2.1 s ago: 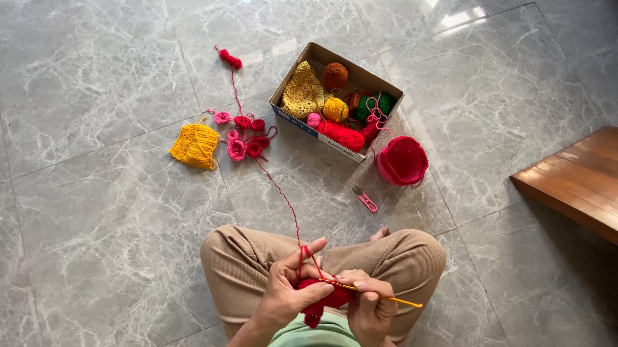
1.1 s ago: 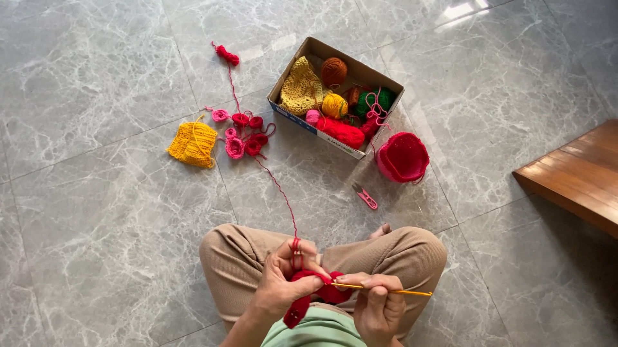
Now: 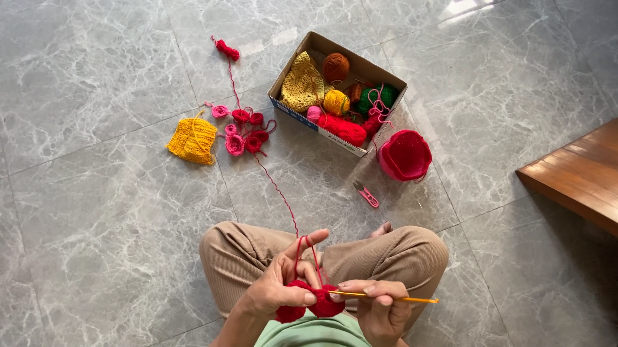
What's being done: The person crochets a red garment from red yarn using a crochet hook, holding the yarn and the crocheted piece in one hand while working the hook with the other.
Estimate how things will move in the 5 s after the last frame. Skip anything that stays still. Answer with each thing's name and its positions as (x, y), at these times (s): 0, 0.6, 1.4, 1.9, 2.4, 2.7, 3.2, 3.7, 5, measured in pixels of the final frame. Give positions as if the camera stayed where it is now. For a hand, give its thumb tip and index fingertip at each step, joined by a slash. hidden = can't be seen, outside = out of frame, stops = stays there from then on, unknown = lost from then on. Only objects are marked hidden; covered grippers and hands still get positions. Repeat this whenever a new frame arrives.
gold crochet hook: (383, 297) (360, 294) (376, 276) (348, 290) (361, 301) (349, 286) (383, 286) (373, 283) (350, 292)
red crocheted piece: (313, 302) (323, 289) (327, 296) (318, 301) (327, 294) (318, 301) (327, 300) (348, 309) (322, 299)
left hand: (311, 301)/(323, 235) (328, 291)/(324, 243) (319, 292)/(321, 251) (326, 290)/(328, 245) (330, 293)/(331, 257) (331, 289)/(326, 239) (322, 287)/(325, 272) (324, 301)/(290, 213) (332, 296)/(313, 225)
right hand: (388, 303)/(374, 293) (351, 287)/(351, 281) (378, 277)/(366, 275) (342, 295)/(341, 287) (347, 298)/(346, 288) (340, 293)/(340, 283) (390, 291)/(374, 284) (382, 284)/(366, 281) (340, 298)/(340, 287)

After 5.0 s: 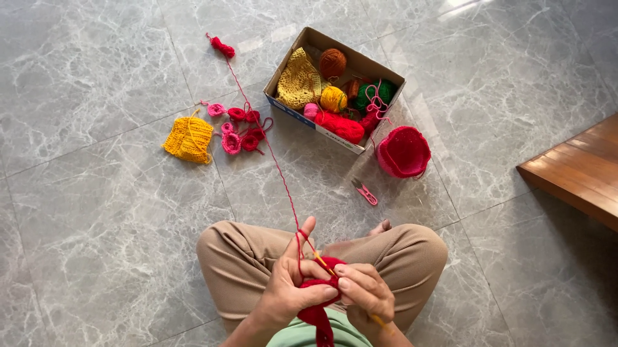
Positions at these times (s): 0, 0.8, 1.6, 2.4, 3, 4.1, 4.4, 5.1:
gold crochet hook: (349, 289) (369, 283) (365, 288) (368, 264) (376, 281) (362, 306) (366, 289) (380, 301)
red crocheted piece: (320, 296) (324, 293) (327, 286) (329, 295) (327, 294) (324, 309) (331, 302) (324, 293)
left hand: (330, 293)/(311, 221) (328, 293)/(321, 232) (335, 289)/(316, 229) (325, 293)/(328, 249) (316, 291)/(324, 254) (335, 305)/(334, 275) (337, 308)/(325, 239) (317, 288)/(320, 268)
right hand: (338, 295)/(338, 284) (369, 287)/(355, 278) (355, 283)/(355, 274) (379, 262)/(366, 265) (375, 283)/(364, 282) (354, 308)/(348, 294) (365, 293)/(355, 285) (377, 306)/(368, 293)

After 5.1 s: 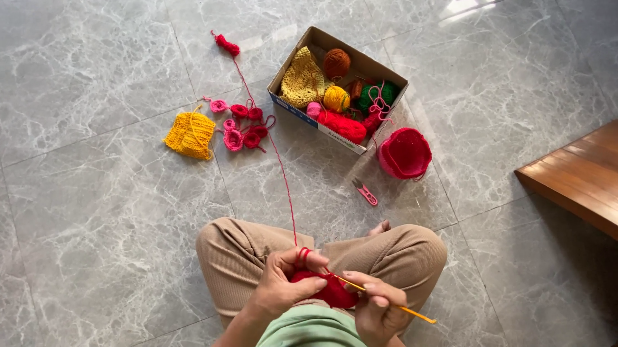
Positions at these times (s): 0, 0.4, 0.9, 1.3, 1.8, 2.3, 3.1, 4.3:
gold crochet hook: (383, 298) (373, 285) (343, 284) (377, 294) (378, 299) (380, 305) (382, 303) (374, 269)
red crocheted piece: (327, 289) (332, 291) (328, 272) (319, 295) (329, 297) (321, 300) (322, 301) (331, 294)
left hand: (320, 285)/(324, 265) (327, 281)/(310, 219) (334, 288)/(308, 222) (315, 291)/(319, 225) (325, 293)/(308, 220) (320, 289)/(317, 225) (312, 289)/(316, 235) (322, 291)/(329, 249)
right hand: (380, 302)/(371, 290) (377, 291)/(365, 282) (340, 295)/(342, 286) (379, 301)/(366, 288) (373, 305)/(365, 292) (379, 313)/(368, 299) (386, 312)/(373, 300) (382, 267)/(369, 269)

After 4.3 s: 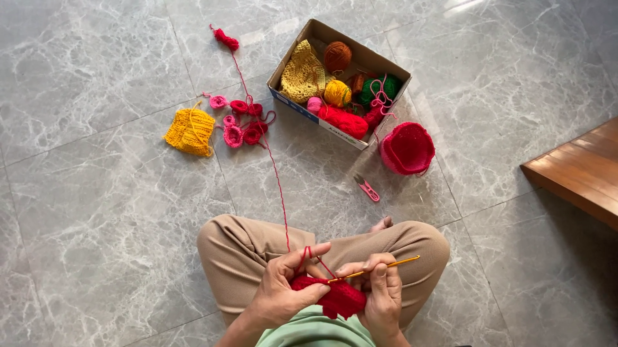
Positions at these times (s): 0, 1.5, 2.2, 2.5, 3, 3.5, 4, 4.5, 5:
gold crochet hook: (375, 270) (372, 281) (377, 291) (373, 310) (381, 299) (373, 297) (378, 302) (361, 299) (362, 289)
red crocheted piece: (331, 296) (335, 297) (348, 310) (338, 298) (332, 302) (337, 302) (323, 299) (331, 283) (330, 291)
small red yarn bundle: (226, 40) (226, 40) (234, 55) stops
left hand: (322, 292)/(329, 250) (332, 301)/(339, 259) (343, 322)/(301, 213) (347, 293)/(319, 230) (330, 295)/(314, 223) (341, 298)/(319, 230) (322, 292)/(308, 221) (340, 298)/(313, 228) (337, 291)/(303, 225)
right hand: (383, 268)/(370, 270) (376, 283)/(363, 279) (387, 292)/(370, 288) (363, 306)/(361, 296) (380, 304)/(371, 292) (368, 300)/(364, 290) (374, 310)/(364, 293) (352, 302)/(351, 289) (356, 292)/(349, 280)

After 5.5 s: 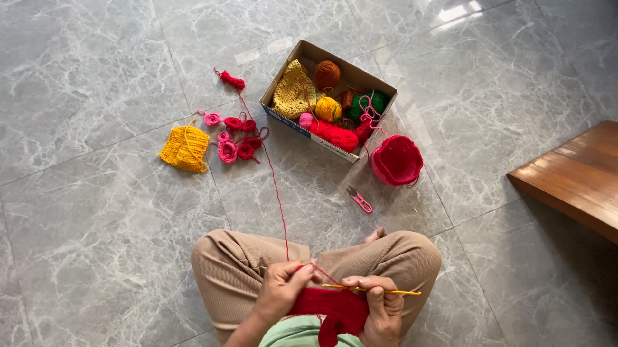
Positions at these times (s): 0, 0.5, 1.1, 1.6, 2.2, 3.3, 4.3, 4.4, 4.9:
gold crochet hook: (372, 289) (366, 299) (369, 279) (375, 291) (382, 312) (350, 303) (380, 302) (384, 304) (360, 295)
red crocheted piece: (333, 308) (333, 297) (331, 308) (333, 305) (322, 304) (324, 295) (328, 304) (330, 305) (331, 308)
left hand: (309, 269)/(319, 280) (333, 302)/(300, 230) (322, 304)/(318, 240) (313, 305)/(320, 248) (319, 300)/(319, 245) (332, 304)/(319, 249) (319, 305)/(324, 259) (319, 304)/(325, 258) (326, 304)/(330, 253)
right hand: (378, 291)/(363, 284) (354, 297)/(352, 287) (382, 279)/(366, 278) (373, 292)/(362, 291) (386, 321)/(373, 304) (342, 300)/(342, 293) (380, 306)/(369, 295) (382, 306)/(370, 297) (360, 299)/(351, 293)

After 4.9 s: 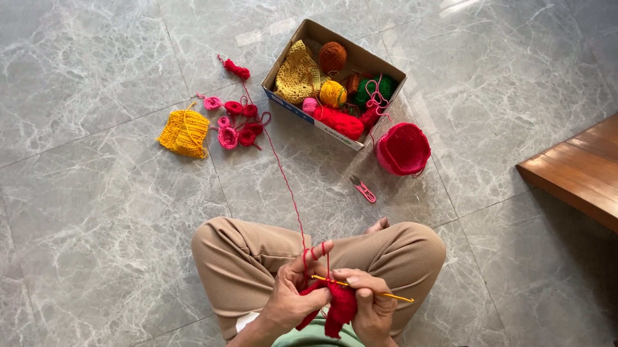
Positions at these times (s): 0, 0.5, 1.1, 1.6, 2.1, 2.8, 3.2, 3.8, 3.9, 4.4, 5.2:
gold crochet hook: (362, 288) (368, 293) (355, 293) (372, 299) (369, 291) (364, 300) (384, 305) (363, 299) (372, 297) (381, 276) (354, 303)
red crocheted piece: (332, 301) (333, 296) (325, 289) (326, 299) (332, 301) (321, 303) (314, 311) (324, 293) (330, 297) (334, 304) (325, 287)
left hand: (326, 296)/(331, 245) (336, 287)/(319, 233) (332, 291)/(319, 239) (324, 290)/(324, 246) (330, 288)/(320, 255) (326, 295)/(308, 227) (316, 298)/(321, 233) (328, 293)/(323, 240) (331, 299)/(326, 241) (324, 299)/(328, 248) (320, 279)/(321, 247)
right hand: (362, 291)/(352, 285) (363, 295)/(356, 285) (344, 291)/(341, 282) (368, 304)/(362, 290) (369, 297)/(359, 288) (359, 309)/(353, 294) (388, 312)/(373, 299) (355, 292)/(354, 287) (370, 303)/(364, 290) (392, 277)/(377, 276) (340, 294)/(343, 289)

